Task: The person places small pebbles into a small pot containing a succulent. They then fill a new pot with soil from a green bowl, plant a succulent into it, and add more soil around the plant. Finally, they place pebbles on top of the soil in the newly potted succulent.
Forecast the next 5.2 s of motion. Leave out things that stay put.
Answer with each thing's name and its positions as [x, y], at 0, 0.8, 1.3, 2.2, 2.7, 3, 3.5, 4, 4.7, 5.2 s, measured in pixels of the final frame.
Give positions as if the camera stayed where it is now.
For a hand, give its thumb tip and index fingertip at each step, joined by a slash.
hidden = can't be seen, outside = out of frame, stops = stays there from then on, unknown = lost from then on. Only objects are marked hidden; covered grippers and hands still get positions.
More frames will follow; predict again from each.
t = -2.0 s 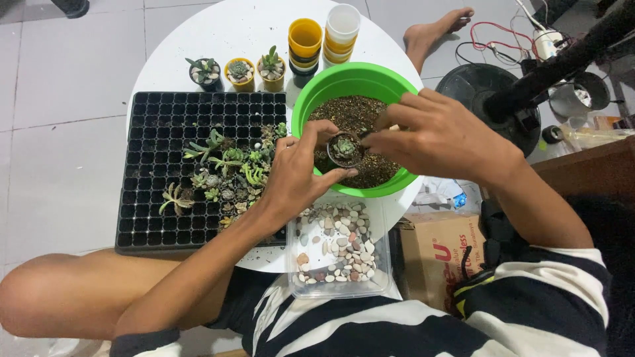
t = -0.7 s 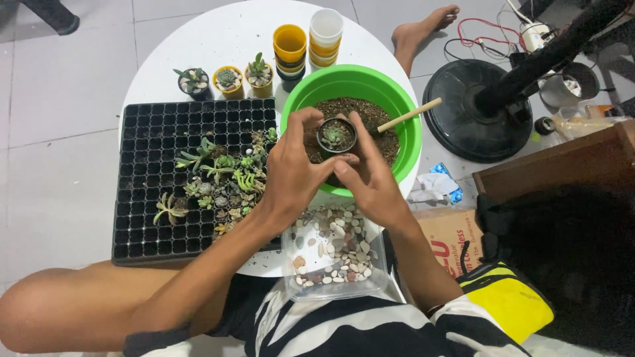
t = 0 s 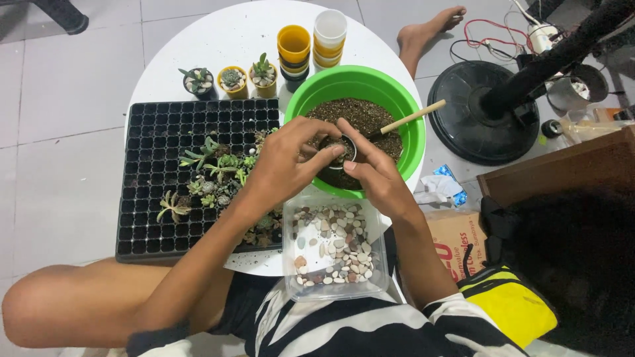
small black pot with succulent: [337, 153] [339, 155] [331, 155] [346, 159] [341, 164] [336, 157] [336, 150] [325, 143] stops
left hand: [337, 150]/[340, 133] [345, 182]/[343, 121] [356, 178]/[328, 123] [341, 176]/[355, 142] [333, 183]/[346, 150] [335, 179]/[336, 144] [335, 171]/[335, 138] [339, 157]/[322, 130] [343, 160]/[326, 130] [335, 160]/[326, 133]
right hand: [352, 168]/[346, 127] [352, 163]/[343, 119] [375, 169]/[364, 126] [356, 170]/[355, 123] [351, 173]/[350, 124] [400, 158]/[378, 119] [385, 156]/[373, 113] [352, 182]/[354, 131] [354, 170]/[367, 118] [364, 162]/[355, 120]

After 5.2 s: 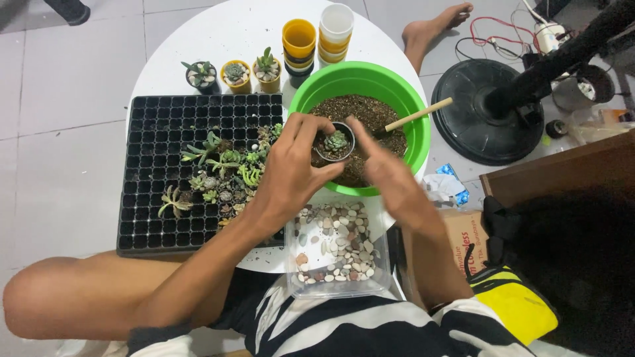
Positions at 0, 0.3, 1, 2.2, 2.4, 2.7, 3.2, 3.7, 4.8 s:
left hand: [339, 159]/[331, 130] [329, 164]/[339, 137] [327, 166]/[333, 140] [326, 161]/[327, 137] [324, 161]/[332, 131] [321, 165]/[329, 132] [325, 169]/[331, 143] [327, 170]/[328, 134] [334, 167]/[336, 129]
right hand: [370, 161]/[361, 118] [369, 174]/[362, 159] [370, 151]/[363, 144] [365, 138]/[357, 136] [357, 177]/[357, 161] [360, 166]/[358, 159] [356, 133]/[344, 123] [352, 126]/[333, 119] [380, 119]/[356, 114]

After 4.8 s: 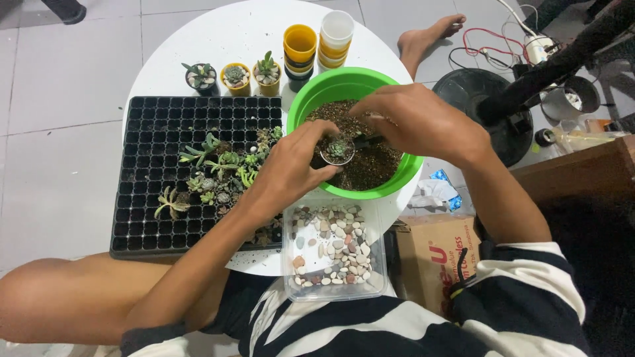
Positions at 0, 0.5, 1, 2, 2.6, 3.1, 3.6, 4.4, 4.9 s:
small black pot with succulent: [337, 149] [339, 148] [341, 144] [338, 145] [337, 141] [354, 149] [345, 145] [349, 147] [340, 146]
left hand: [332, 168]/[334, 131] [340, 164]/[332, 108] [336, 163]/[330, 108] [347, 162]/[327, 112] [347, 161]/[326, 112] [347, 177]/[343, 118] [350, 167]/[329, 133] [352, 171]/[336, 132] [353, 166]/[324, 136]
right hand: [378, 122]/[355, 117] [395, 145]/[385, 106] [380, 147]/[368, 112] [369, 161]/[368, 118] [337, 181]/[356, 122] [369, 161]/[356, 120] [377, 167]/[372, 122] [369, 153]/[361, 118] [368, 165]/[361, 120]

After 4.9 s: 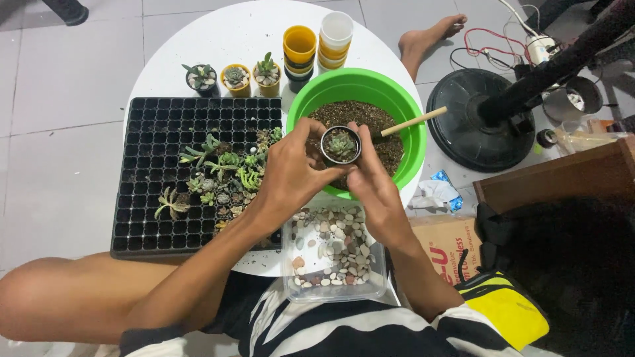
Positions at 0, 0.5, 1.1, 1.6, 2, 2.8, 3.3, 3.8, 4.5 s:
small black pot with succulent: [340, 146] [349, 140] [340, 142] [348, 144] [352, 141] [345, 142] [351, 146] [341, 148] [357, 148]
left hand: [353, 165]/[325, 135] [351, 166]/[337, 127] [353, 165]/[324, 132] [354, 166]/[329, 133] [346, 163]/[336, 126] [354, 165]/[335, 125] [352, 167]/[341, 127] [355, 169]/[323, 140] [351, 174]/[344, 123]
right hand: [368, 164]/[361, 120] [360, 160]/[367, 115] [351, 176]/[370, 123] [342, 169]/[364, 117] [362, 159]/[387, 108] [327, 186]/[370, 119] [363, 161]/[380, 112] [332, 199]/[370, 133] [362, 169]/[374, 119]

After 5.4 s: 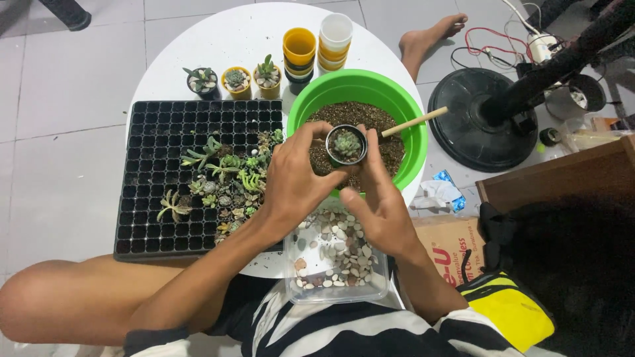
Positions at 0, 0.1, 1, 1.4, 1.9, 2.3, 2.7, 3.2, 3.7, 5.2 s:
left hand: [352, 168]/[332, 130] [352, 167]/[331, 130] [356, 166]/[332, 132] [358, 171]/[329, 137] [352, 167]/[342, 126] [360, 166]/[326, 125] [362, 174]/[333, 132] [354, 172]/[345, 129] [360, 166]/[329, 135] [362, 172]/[334, 139]
right hand: [352, 183]/[372, 126] [349, 186]/[371, 126] [365, 180]/[383, 121] [353, 185]/[382, 126] [367, 160]/[368, 114] [365, 180]/[368, 129] [353, 186]/[379, 127] [365, 165]/[363, 125] [349, 188]/[370, 132] [341, 185]/[373, 128]

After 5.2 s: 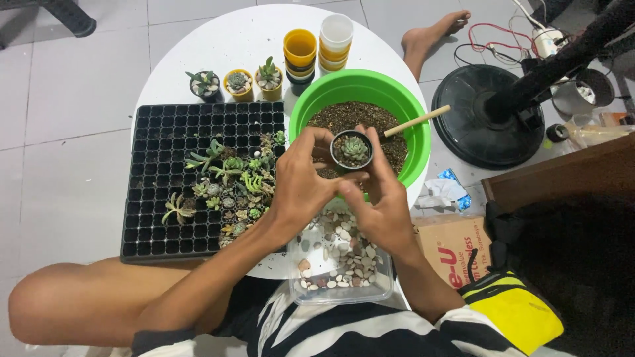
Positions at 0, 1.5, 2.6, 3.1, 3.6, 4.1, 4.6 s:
small black pot with succulent: [351, 151] [357, 145] [342, 152] [347, 154] [347, 152] [365, 146] [357, 148]
left hand: [363, 172]/[334, 140] [354, 168]/[339, 130] [363, 178]/[343, 130] [353, 175]/[337, 138] [365, 179]/[342, 136] [364, 181]/[354, 130] [300, 155]/[338, 107]
right hand: [341, 185]/[373, 128] [359, 168]/[369, 124] [340, 191]/[359, 131] [368, 168]/[379, 120] [346, 196]/[375, 131] [366, 165]/[369, 123] [375, 174]/[378, 126]

